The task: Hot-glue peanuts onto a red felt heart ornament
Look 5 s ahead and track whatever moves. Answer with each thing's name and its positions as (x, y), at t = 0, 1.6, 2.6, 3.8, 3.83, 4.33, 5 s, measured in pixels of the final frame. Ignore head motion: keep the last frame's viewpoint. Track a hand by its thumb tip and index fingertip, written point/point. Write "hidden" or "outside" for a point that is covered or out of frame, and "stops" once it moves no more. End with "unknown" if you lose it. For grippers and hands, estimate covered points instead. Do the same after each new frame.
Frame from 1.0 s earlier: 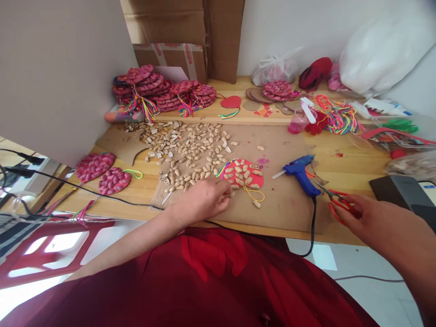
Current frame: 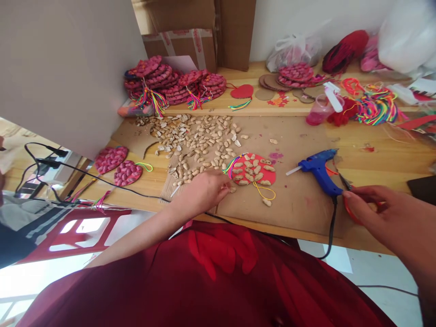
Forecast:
blue hot glue gun: (320, 167) hidden (361, 130) (321, 206) stops
peanut shell half: (232, 189) (236, 174) (253, 173) (239, 173) stops
left hand: (228, 187)/(229, 190) (233, 179)/(235, 175) (252, 180)/(251, 176) (236, 172)/(242, 176) stops

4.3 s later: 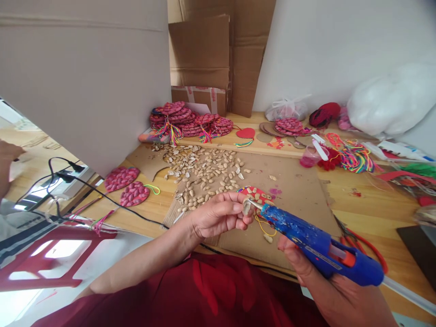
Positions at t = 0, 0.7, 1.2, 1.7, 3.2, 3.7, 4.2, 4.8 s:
blue hot glue gun: (315, 243) (316, 243) (316, 242) hidden (314, 242) (313, 241) (311, 240) (328, 250)
right hand: (289, 252)/(283, 243) (289, 248)/(283, 247) (289, 248)/(288, 251) unknown

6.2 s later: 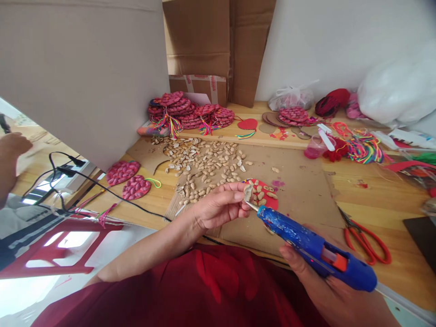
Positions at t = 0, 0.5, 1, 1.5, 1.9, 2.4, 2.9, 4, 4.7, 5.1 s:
blue hot glue gun: (313, 248) (315, 249) (314, 248) (314, 248) (311, 246) (364, 231) (338, 197) (320, 195) (321, 194) (313, 198)
peanut shell half: (248, 193) (248, 193) (247, 193) (247, 193) (247, 192) (246, 183) hidden hidden hidden hidden
left hand: (245, 195)/(245, 200) (244, 195)/(244, 201) (244, 195)/(245, 200) (245, 195)/(246, 201) (246, 194)/(244, 200) (249, 186)/(244, 192) (271, 200)/(275, 201) (277, 199)/(271, 198) (282, 194)/(279, 196) (278, 201)/(271, 203)
right hand: (288, 244)/(287, 255) (289, 244)/(288, 256) (293, 242)/(289, 254) (290, 245)/(291, 256) (289, 241)/(289, 257) (333, 231)/(319, 229) (317, 195)/(312, 197) (300, 193)/(298, 194) (295, 198)/(298, 197) (292, 202)/(294, 202)

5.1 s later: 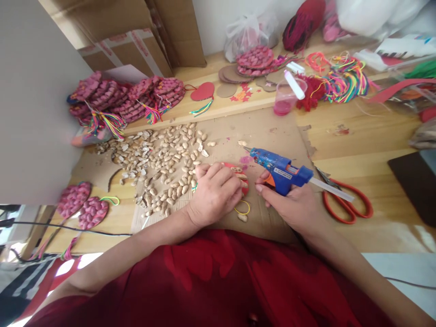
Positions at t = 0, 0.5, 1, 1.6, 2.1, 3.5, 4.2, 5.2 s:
blue hot glue gun: (281, 171) (280, 169) (280, 169) (280, 169) (277, 170) (270, 173) (273, 170) (264, 168)
left hand: (242, 185)/(236, 189) (243, 184)/(237, 190) (243, 185)/(238, 190) (239, 189)/(241, 189) (239, 186)/(245, 185) (242, 186)/(243, 187) (234, 186)/(241, 179) (231, 191)/(244, 183)

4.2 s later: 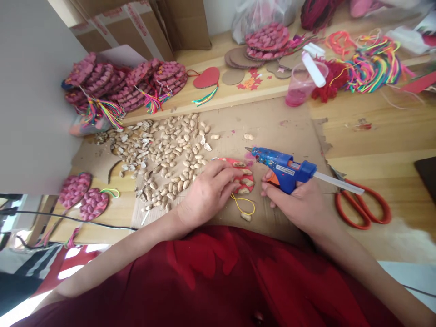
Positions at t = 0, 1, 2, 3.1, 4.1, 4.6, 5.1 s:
blue hot glue gun: (283, 168) (272, 165) hidden (291, 156) (286, 160) (287, 159) (292, 155)
left hand: (238, 184)/(246, 176) (235, 189)/(250, 181) (238, 189)/(249, 180) (235, 194)/(254, 183) (241, 196)/(254, 185) (241, 199)/(255, 184) (235, 201)/(252, 189)

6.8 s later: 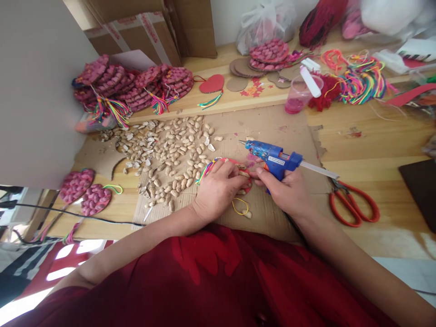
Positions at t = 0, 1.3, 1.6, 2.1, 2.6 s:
blue hot glue gun: (274, 160) (278, 159) (278, 158) (337, 151) outside
left hand: (244, 182)/(248, 183) (242, 197)/(251, 186) (243, 196)/(250, 187) (242, 197)/(250, 187) (239, 184)/(246, 179)
right hand: (255, 167)/(254, 166) (257, 166)/(258, 160) (258, 167)/(259, 162) (315, 160)/(309, 150) (417, 139)/(417, 137)

